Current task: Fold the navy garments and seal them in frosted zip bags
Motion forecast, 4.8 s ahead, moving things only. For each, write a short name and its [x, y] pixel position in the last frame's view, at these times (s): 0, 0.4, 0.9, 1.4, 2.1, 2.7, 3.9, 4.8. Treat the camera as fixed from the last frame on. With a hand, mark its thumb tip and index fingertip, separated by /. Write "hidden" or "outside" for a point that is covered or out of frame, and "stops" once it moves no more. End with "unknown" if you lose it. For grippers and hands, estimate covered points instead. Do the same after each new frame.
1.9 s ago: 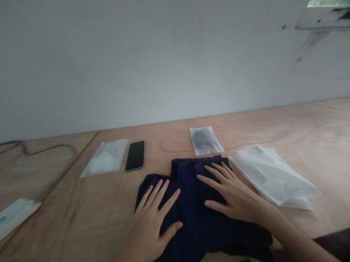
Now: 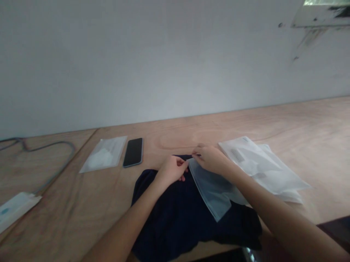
frosted zip bag: [216, 186] [216, 186] [214, 185] [214, 182] [208, 179] [228, 167] [243, 156] [243, 156]
navy garment: [211, 184] [210, 184] [209, 182] [210, 179] [205, 178] [200, 177] [211, 173] [193, 192]
left hand: [191, 164]/[189, 164] [193, 162]/[190, 160] [192, 155]/[191, 160] [206, 212]/[205, 222] [198, 180]/[194, 185] [196, 175]/[195, 176] [223, 196]/[231, 192] [168, 224]/[164, 204]
right hand: [194, 154]/[193, 157] [193, 158]/[190, 161] [193, 153]/[191, 154] [192, 149]/[192, 151] [209, 183]/[207, 166] [229, 171]/[227, 158] [226, 169]/[212, 170] [178, 170]/[165, 173]

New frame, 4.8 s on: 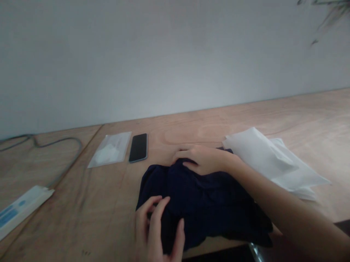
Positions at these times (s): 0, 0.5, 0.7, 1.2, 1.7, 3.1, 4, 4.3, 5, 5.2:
navy garment: [200, 188] [192, 192] [188, 196] [198, 188] [197, 180] [193, 192] [191, 190] [193, 184] [195, 177] [197, 180]
left hand: [175, 219]/[170, 200] [149, 213]/[146, 208] unknown
right hand: [184, 165]/[171, 168] [173, 175]/[168, 172] [150, 188]/[150, 184] [229, 180]/[217, 166] [230, 153]/[225, 151] [207, 194]/[200, 168] [263, 224]/[243, 213] [250, 190]/[240, 181] [221, 145]/[217, 145] [239, 166]/[232, 166]

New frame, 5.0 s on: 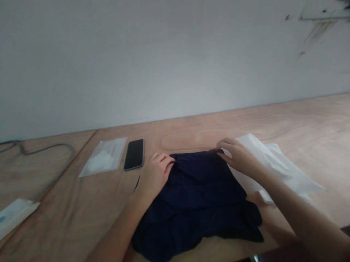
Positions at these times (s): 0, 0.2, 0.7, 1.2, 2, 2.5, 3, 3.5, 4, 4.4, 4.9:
navy garment: [194, 186] [196, 189] [189, 199] [189, 195] [205, 194] [219, 180] [219, 183] [186, 193] [188, 193] [186, 196] [186, 196]
left hand: [172, 162]/[175, 162] [172, 185]/[176, 186] [130, 227]/[125, 215] [141, 221]/[145, 213] [176, 215]/[176, 207] [244, 210]/[250, 204] [210, 194]/[207, 180] [170, 208]/[167, 189] [176, 213]/[178, 193] [167, 204]/[167, 195] [176, 193]/[170, 189]
right hand: [220, 152]/[216, 151] [238, 174]/[231, 173] [182, 170]/[171, 169] [166, 165]/[161, 166] [178, 172]/[179, 169] [235, 161]/[229, 162] [235, 184]/[226, 172] [200, 191]/[184, 178] [219, 177]/[208, 164] [233, 168]/[237, 162] [241, 165]/[241, 167]

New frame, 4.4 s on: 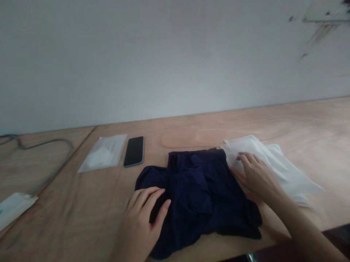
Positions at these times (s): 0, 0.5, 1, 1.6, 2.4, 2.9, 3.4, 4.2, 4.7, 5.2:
frosted zip bag: [250, 156] [248, 154] [220, 160] [208, 165] [198, 157] [207, 163] [201, 167] [207, 185] [206, 186] [206, 183]
navy garment: [186, 193] [186, 193] [186, 193] [172, 184] [188, 182] [183, 182] [182, 177] [197, 184] [201, 187] [201, 188]
left hand: [167, 201]/[166, 191] [176, 190]/[170, 186] [183, 192]/[173, 184] [169, 186]/[164, 183] [187, 190]/[187, 176] [188, 182]/[184, 170] [186, 173]/[176, 165] [196, 173]/[194, 169] [193, 179]/[188, 175] [191, 205]/[187, 217]
right hand: [232, 167]/[237, 161] [240, 164]/[240, 166] [222, 177]/[210, 177] [222, 178]/[211, 185] [211, 178]/[192, 162] [207, 181]/[203, 185] [209, 193]/[208, 201] [207, 183]/[201, 163] [208, 185]/[202, 163] [220, 211]/[209, 204]

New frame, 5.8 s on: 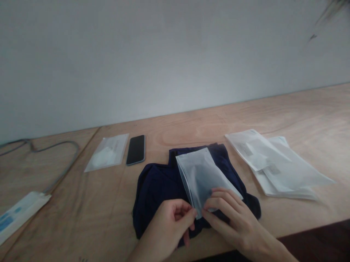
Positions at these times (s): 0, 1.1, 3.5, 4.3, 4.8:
frosted zip bag: [205, 180] [203, 200] [207, 132] stops
navy garment: [202, 183] [199, 199] [206, 130] stops
navy garment: [168, 189] [168, 189] [191, 184] [195, 175] [195, 181]
left hand: [200, 208]/[195, 221] [176, 162]/[174, 172] [135, 208]/[137, 198] [180, 157]/[182, 155] [177, 180]/[180, 182]
right hand: [213, 217]/[201, 218] [215, 241]/[206, 244] [242, 182]/[236, 181] [224, 147]/[221, 148] [245, 173]/[235, 175]

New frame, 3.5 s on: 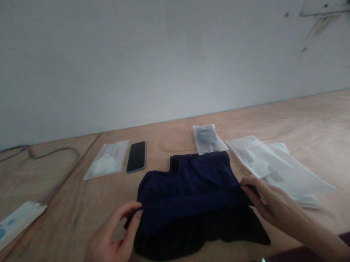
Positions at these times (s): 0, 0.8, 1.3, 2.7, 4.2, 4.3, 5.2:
navy garment: [194, 193] [197, 183] [198, 189] [209, 188] [227, 185] [225, 186] [192, 192]
left hand: [137, 218]/[138, 208] [182, 164]/[184, 162] [180, 188]/[183, 191] [209, 215]/[216, 210] [213, 196]/[210, 181] [205, 195]/[206, 183] [176, 214]/[190, 203]
right hand: [246, 191]/[240, 189] [226, 154]/[223, 155] [248, 181]/[238, 183] [203, 171]/[197, 174] [240, 182]/[233, 172] [233, 180]/[226, 172] [211, 205]/[197, 195]

